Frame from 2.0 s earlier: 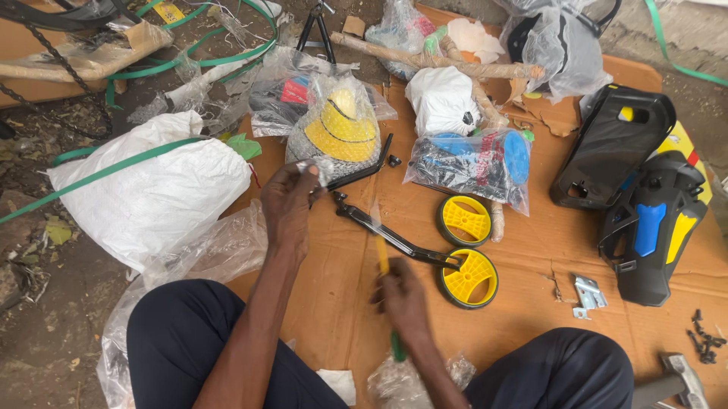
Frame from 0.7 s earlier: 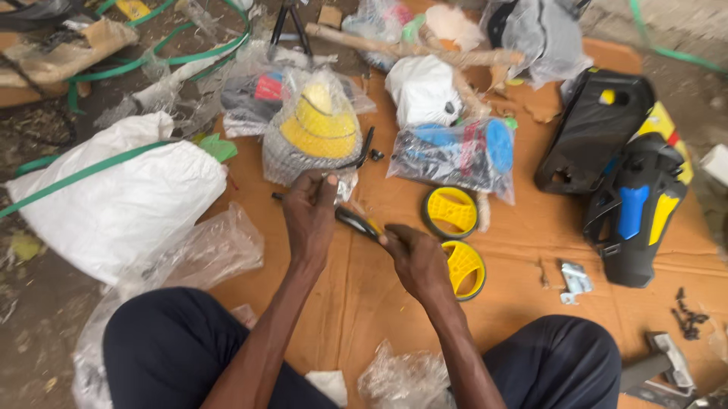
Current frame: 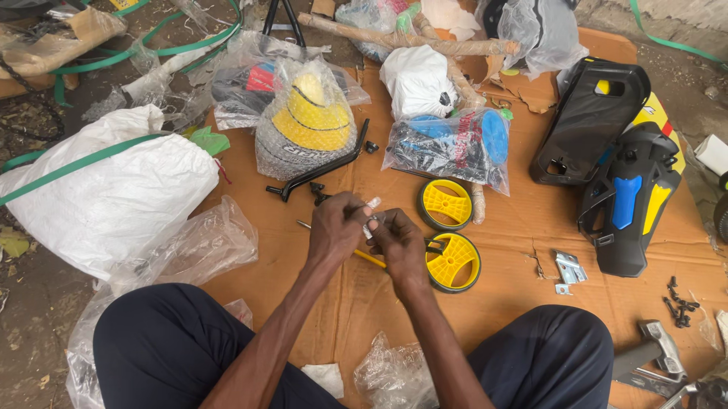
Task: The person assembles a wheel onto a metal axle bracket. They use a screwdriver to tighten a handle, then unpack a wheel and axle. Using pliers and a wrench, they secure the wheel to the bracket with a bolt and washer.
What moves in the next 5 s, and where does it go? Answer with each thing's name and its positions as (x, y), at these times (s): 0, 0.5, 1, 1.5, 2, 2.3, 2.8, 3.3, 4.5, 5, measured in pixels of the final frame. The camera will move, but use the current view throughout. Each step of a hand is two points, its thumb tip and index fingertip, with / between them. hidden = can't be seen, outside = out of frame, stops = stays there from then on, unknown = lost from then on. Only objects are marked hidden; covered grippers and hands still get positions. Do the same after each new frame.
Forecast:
small clear plastic hardware packet: (371, 218) (363, 268) (373, 264) (319, 258) hidden hidden hidden hidden hidden hidden
black metal axle bracket: (432, 244) (432, 244) (432, 244) (432, 244) (359, 212) (324, 251) (324, 274) (404, 216) (312, 263) (291, 282)
yellow wheel with black tire: (446, 203) (446, 203) (446, 203) (446, 203) (446, 203) (446, 203) (453, 189) (453, 225) (328, 159) (339, 173)
left hand: (369, 210)/(365, 214) (297, 182)/(297, 188) (308, 185)/(310, 192) (241, 188)/(180, 190) (327, 199)/(320, 211) (320, 185)/(325, 186) (344, 187)/(320, 171) (400, 235)/(406, 208) (323, 190)/(334, 184) (336, 182)/(342, 189)
right hand: (372, 219)/(374, 223) (371, 272)/(360, 255) (384, 259)/(376, 251) (348, 260)/(348, 247) (366, 229)/(372, 221) (383, 225)/(389, 221) (484, 193)/(480, 189) (438, 231)/(427, 222) (368, 271)/(366, 261) (359, 281)/(360, 275)

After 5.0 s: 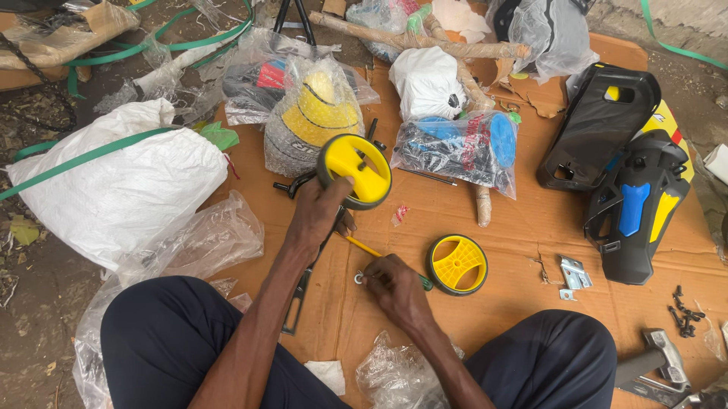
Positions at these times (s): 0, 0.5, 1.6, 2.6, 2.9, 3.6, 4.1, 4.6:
black metal axle bracket: (304, 278) (286, 252) (375, 248) (343, 292) (344, 295) (342, 297) (356, 283) (300, 270)
yellow wheel with black tire: (355, 170) (369, 181) (395, 207) (387, 208) (383, 210) (386, 212) (403, 235) (413, 276)
left hand: (351, 180)/(356, 188) (369, 203)/(363, 194) (387, 223)/(387, 227) (378, 200)/(385, 212) (375, 202)/(385, 216) (383, 206)/(393, 220) (400, 223)/(402, 244) (412, 222)/(407, 265)
right hand: (368, 280)/(370, 275) (380, 284)/(379, 273) (413, 230)/(412, 219) (424, 213)/(426, 207) (403, 214)/(405, 208) (403, 214)/(408, 209) (415, 237)/(419, 222) (415, 280)/(430, 241)

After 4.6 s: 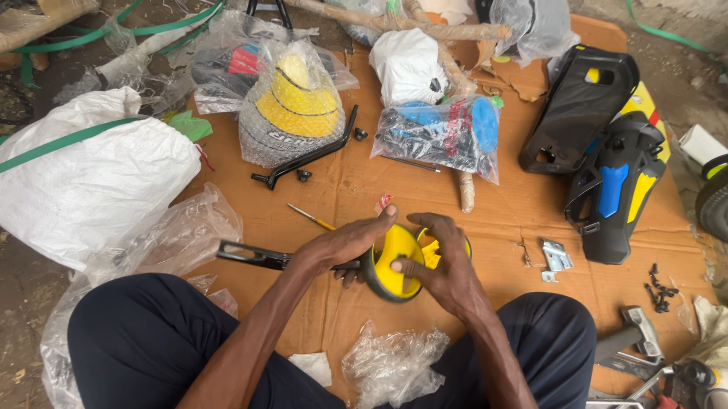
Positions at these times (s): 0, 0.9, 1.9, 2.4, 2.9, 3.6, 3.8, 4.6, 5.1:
black metal axle bracket: (279, 260) (372, 143) (397, 149) (391, 146) (380, 142) stops
yellow wheel with black tire: (395, 262) (402, 258) (361, 208) (355, 204) (349, 205) (354, 204) stops
red-handled pliers: hidden hidden hidden hidden hidden (392, 240) (385, 254) (389, 243) (392, 256)
left hand: (393, 208)/(390, 252) (404, 187)/(388, 168) (362, 208)/(360, 192) (357, 218)/(352, 194) (350, 224)/(350, 195) (349, 227)/(349, 197) (349, 227)/(349, 196) (351, 227)/(348, 201) (359, 215)/(357, 196)
right hand: (397, 267)/(413, 227) (412, 259)/(404, 246) (614, 348)/(616, 343) (583, 408)/(607, 408) unknown

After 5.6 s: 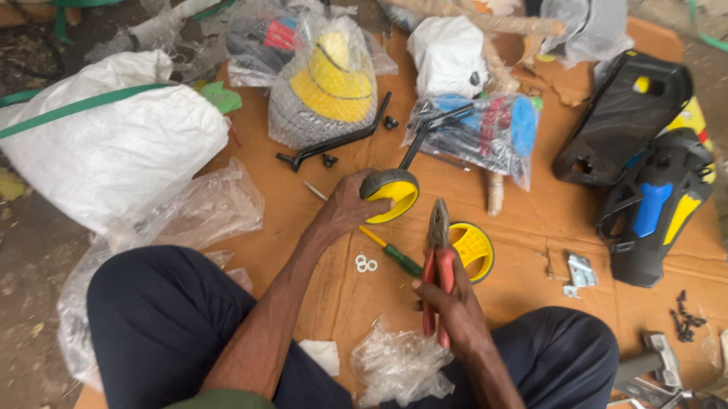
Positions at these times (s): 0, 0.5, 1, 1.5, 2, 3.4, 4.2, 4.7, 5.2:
black metal axle bracket: (422, 133) (424, 129) (424, 131) (427, 131) (424, 129) (424, 130) (422, 131) (441, 105) (474, 99)
yellow wheel with black tire: (390, 195) (390, 191) (392, 193) (394, 198) (390, 196) (394, 195) (391, 195) (387, 142) (385, 144)
red-handled pliers: (439, 264) (416, 240) (426, 237) (417, 246) (436, 235) (426, 256) (429, 264) (400, 299) (398, 298)
left hand: (392, 203)/(389, 185) (389, 204)/(387, 184) (390, 206)/(388, 190) (394, 207)/(393, 190) (392, 211)/(390, 195) (389, 212)/(394, 184) (399, 193)/(391, 189) (364, 128)/(381, 119) (360, 125)/(385, 116)
right hand: (420, 283)/(432, 250) (422, 274)/(432, 223) (430, 276)/(439, 225) (430, 281)/(429, 227) (442, 275)/(448, 220) (426, 272)/(422, 265) (427, 287)/(440, 286) (404, 324)/(412, 285) (403, 323)/(411, 283)

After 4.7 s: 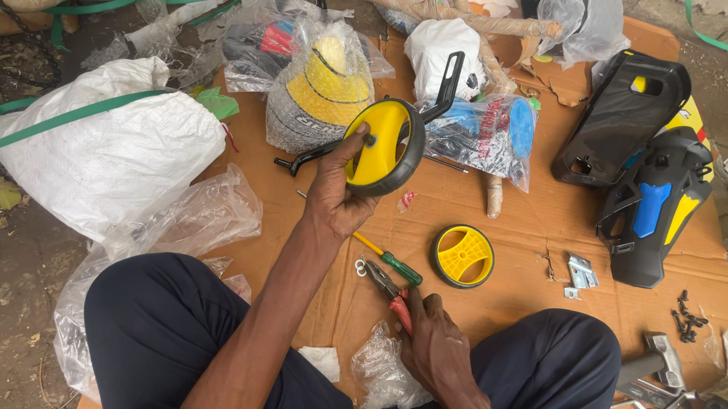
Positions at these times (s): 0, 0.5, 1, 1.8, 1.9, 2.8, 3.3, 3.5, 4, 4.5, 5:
black metal axle bracket: (437, 110) (468, 104) (396, 127) (403, 126) (401, 124) (386, 124) (403, 127) (403, 127) (403, 127) (388, 117) (393, 117)
yellow wheel with black tire: (383, 147) (381, 149) (393, 195) (383, 188) (383, 186) (374, 191) (368, 189) (368, 189) (368, 189) (364, 184) (393, 181)
silver tongue-and-groove pliers: hidden hidden hidden hidden hidden hidden (645, 376) (515, 286) (466, 252) (519, 293) (461, 270)
left hand: (361, 133)/(378, 124) (357, 130)/(382, 121) (396, 188)/(394, 181) (387, 187)/(379, 177) (385, 185)/(379, 177) (377, 181)/(369, 176) (451, 196)/(443, 194) (516, 270)/(517, 279) (479, 228)/(490, 229) (364, 188)/(326, 163) (388, 192)/(376, 166)
right hand: (402, 327)/(410, 288) (402, 326)/(410, 287) (388, 343)/(410, 294) outside outside (631, 378)/(661, 365) (611, 388)/(640, 352) (507, 319)/(520, 288) (478, 281)/(484, 260) (491, 299)/(478, 276) (456, 285)/(438, 269)

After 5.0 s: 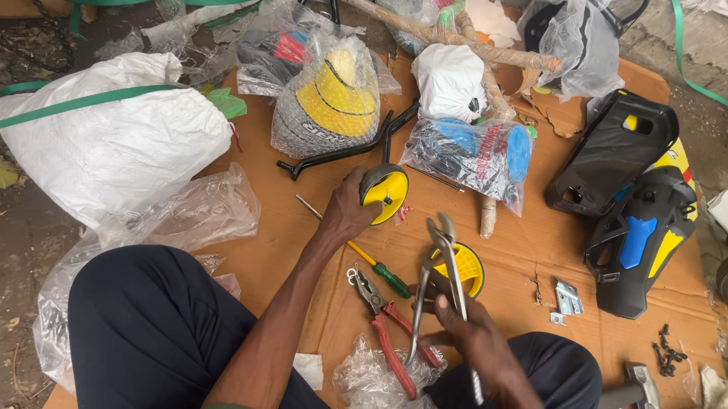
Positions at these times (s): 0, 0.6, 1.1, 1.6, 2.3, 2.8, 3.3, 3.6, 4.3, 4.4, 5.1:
black metal axle bracket: (388, 133) (379, 136) (377, 131) (379, 136) (381, 136) (377, 137) (376, 135) (375, 136) stops
yellow wheel with black tire: (384, 194) (378, 192) (377, 193) (384, 200) (369, 195) (372, 194) stops
silver tongue-and-groove pliers: (444, 284) (431, 238) (428, 236) (432, 238) (424, 260) (414, 241) (418, 235) (418, 234) (406, 249) (408, 246) (408, 238)
left hand: (379, 204)/(369, 179) (379, 202)/(366, 161) (374, 204)/(376, 180) (379, 194)/(370, 188) (368, 213)/(366, 175) (374, 210)/(363, 178) stops
right hand: (439, 298)/(422, 282) (432, 243)/(412, 245) (428, 241)/(411, 245) (432, 244)/(417, 243) (427, 269)/(405, 262) (423, 247)/(401, 251) (432, 229)/(401, 234) (429, 231)/(404, 234) (411, 250)/(387, 246) (414, 249)/(394, 244) (407, 240)/(394, 228)

